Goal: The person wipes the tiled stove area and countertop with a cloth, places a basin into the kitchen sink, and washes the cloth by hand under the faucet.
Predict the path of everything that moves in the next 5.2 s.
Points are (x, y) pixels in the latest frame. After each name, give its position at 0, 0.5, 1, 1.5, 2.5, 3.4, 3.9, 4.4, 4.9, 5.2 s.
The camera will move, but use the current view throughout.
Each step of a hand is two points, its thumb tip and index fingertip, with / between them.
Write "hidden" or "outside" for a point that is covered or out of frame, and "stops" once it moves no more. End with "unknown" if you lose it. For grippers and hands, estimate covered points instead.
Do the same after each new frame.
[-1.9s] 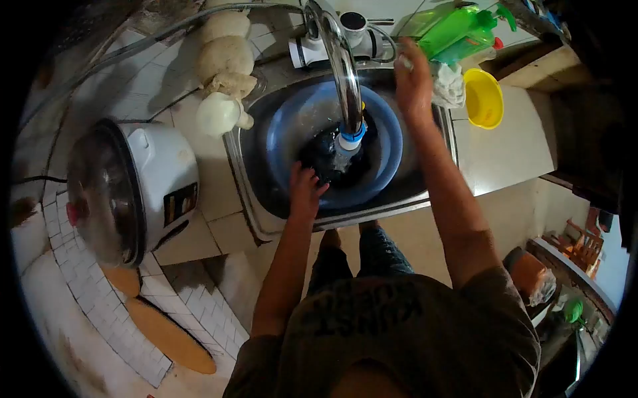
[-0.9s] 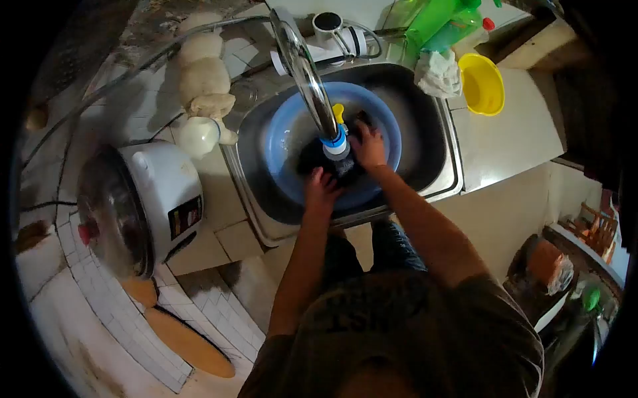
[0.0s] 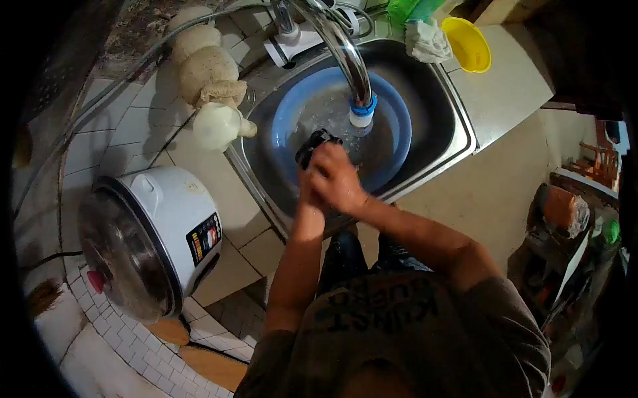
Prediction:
black cloth: (315, 147) (330, 146) (337, 141) (324, 136) (325, 146) (318, 150) (315, 148) (312, 147) (366, 135) (364, 157)
left hand: (308, 154)/(323, 141) (337, 157)/(325, 141) (321, 148)/(313, 125) (329, 140)/(335, 144) (328, 138)/(341, 141) (324, 145)/(333, 147) (316, 145)/(333, 144) (329, 148)/(321, 139) (347, 172)/(357, 150) (349, 182)/(360, 166)
right hand: (312, 169)/(315, 159) (348, 145)/(346, 144) (373, 122)/(374, 106) (347, 126)/(348, 113) (331, 165)/(335, 158) (335, 163)/(339, 157) (334, 164)/(338, 158) (335, 157)/(336, 155) (371, 141)/(385, 119) (362, 151)/(368, 133)

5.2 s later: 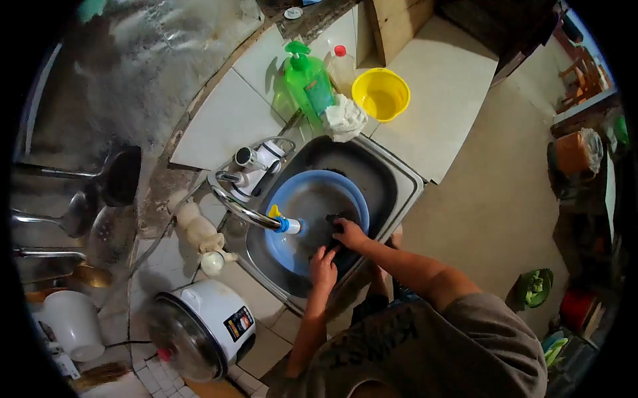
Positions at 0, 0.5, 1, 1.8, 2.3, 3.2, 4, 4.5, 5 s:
black cloth: (337, 237) (334, 247) (334, 247) (334, 247) (334, 248) (321, 225) (313, 245) (317, 243) (301, 239)
left hand: (332, 260)/(334, 246) (332, 261)/(335, 249) (332, 261)/(335, 249) (332, 259)/(335, 248) (332, 259)/(336, 248) (309, 245)/(304, 241) (299, 239)/(301, 231) (300, 239)/(299, 231) (294, 233)/(304, 226)
right hand: (334, 234)/(335, 217) (335, 241)/(332, 231) (334, 241)/(332, 231) (334, 241)/(331, 230) (334, 241)/(330, 230) (330, 207)/(330, 193) (308, 225)/(312, 222) (315, 221)/(317, 217) (307, 237)/(310, 233)

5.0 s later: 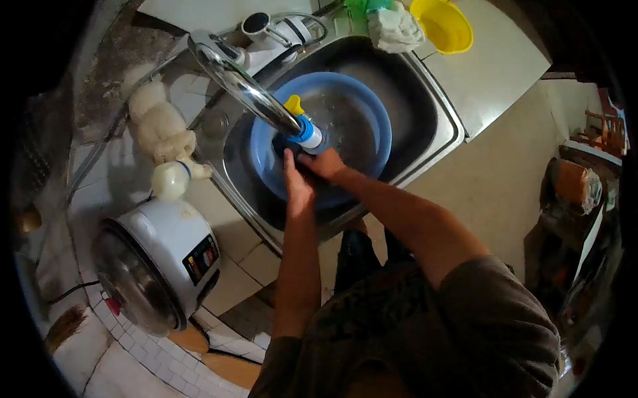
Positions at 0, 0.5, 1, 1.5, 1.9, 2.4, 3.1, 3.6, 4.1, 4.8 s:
black cloth: (293, 155) (316, 170) (321, 162) (317, 145) (304, 151) (287, 169) (294, 167) (308, 155) (290, 162) (308, 156)
left hand: (287, 147)/(299, 140) (293, 145)/(301, 138) (299, 171)/(279, 144) (324, 161)/(321, 142) (296, 149)/(310, 146) (282, 155)/(298, 145) (276, 171)/(263, 151) (291, 163)/(274, 149) (273, 154)/(294, 144) (284, 163)/(281, 160)
right hand: (302, 155)/(305, 150) (313, 134)/(316, 136) (342, 130)/(341, 122) (337, 141)/(330, 119) (327, 141)/(328, 118) (281, 191)/(283, 177) (350, 142)/(343, 130) (356, 116)/(354, 105) (290, 181)/(291, 161) (329, 120)/(330, 100)

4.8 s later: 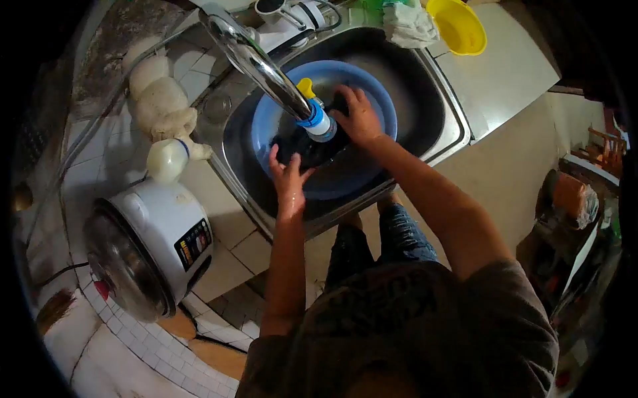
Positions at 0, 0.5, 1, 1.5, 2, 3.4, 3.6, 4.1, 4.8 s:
black cloth: (311, 144) (316, 147) (296, 151) (314, 139) (305, 135) (301, 139) (314, 148) (312, 143) (319, 157)
left hand: (286, 150)/(282, 147) (307, 141)/(296, 132) (274, 145)/(298, 137) (299, 139)/(280, 129) (299, 135)/(299, 135) (306, 148)/(314, 145) (289, 146)/(296, 139) (283, 156)/(274, 145) (295, 149)/(311, 140)
right hand: (336, 110)/(338, 89) (331, 112)/(333, 91) (279, 186)/(284, 177) (338, 116)/(331, 101) (329, 117)/(335, 100) (324, 128)/(328, 123) (322, 132)/(322, 123) (347, 119)/(352, 96) (327, 154)/(322, 133)

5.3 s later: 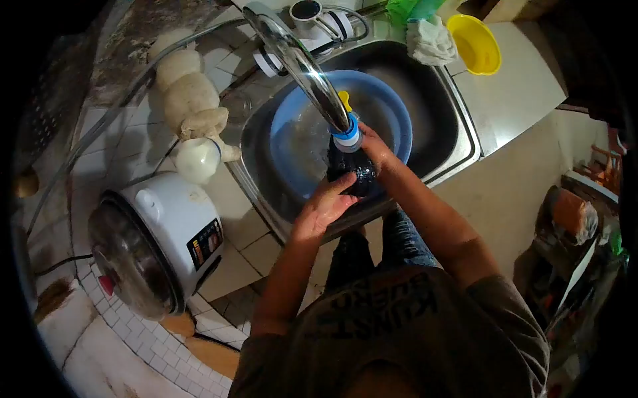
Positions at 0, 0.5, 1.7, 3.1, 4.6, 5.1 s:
black cloth: (351, 167) (346, 160) (343, 176) (499, 103) stops
blue plastic basin: (341, 137) (341, 137) (341, 137) (338, 139) (332, 147) (338, 147)
chrome faucet lever handle: (327, 29) (327, 29) (327, 29) (327, 29) (327, 29) (334, 1)
left hand: (352, 171)/(356, 157) (361, 165)/(348, 146) (386, 198)/(392, 196) (285, 172)/(280, 159) (302, 206)/(295, 192) (336, 211)/(334, 193)
right hand: (344, 132)/(337, 121) (338, 136)/(345, 123) (341, 151)/(336, 155) (400, 126)/(406, 110) (379, 86)/(377, 68) outside

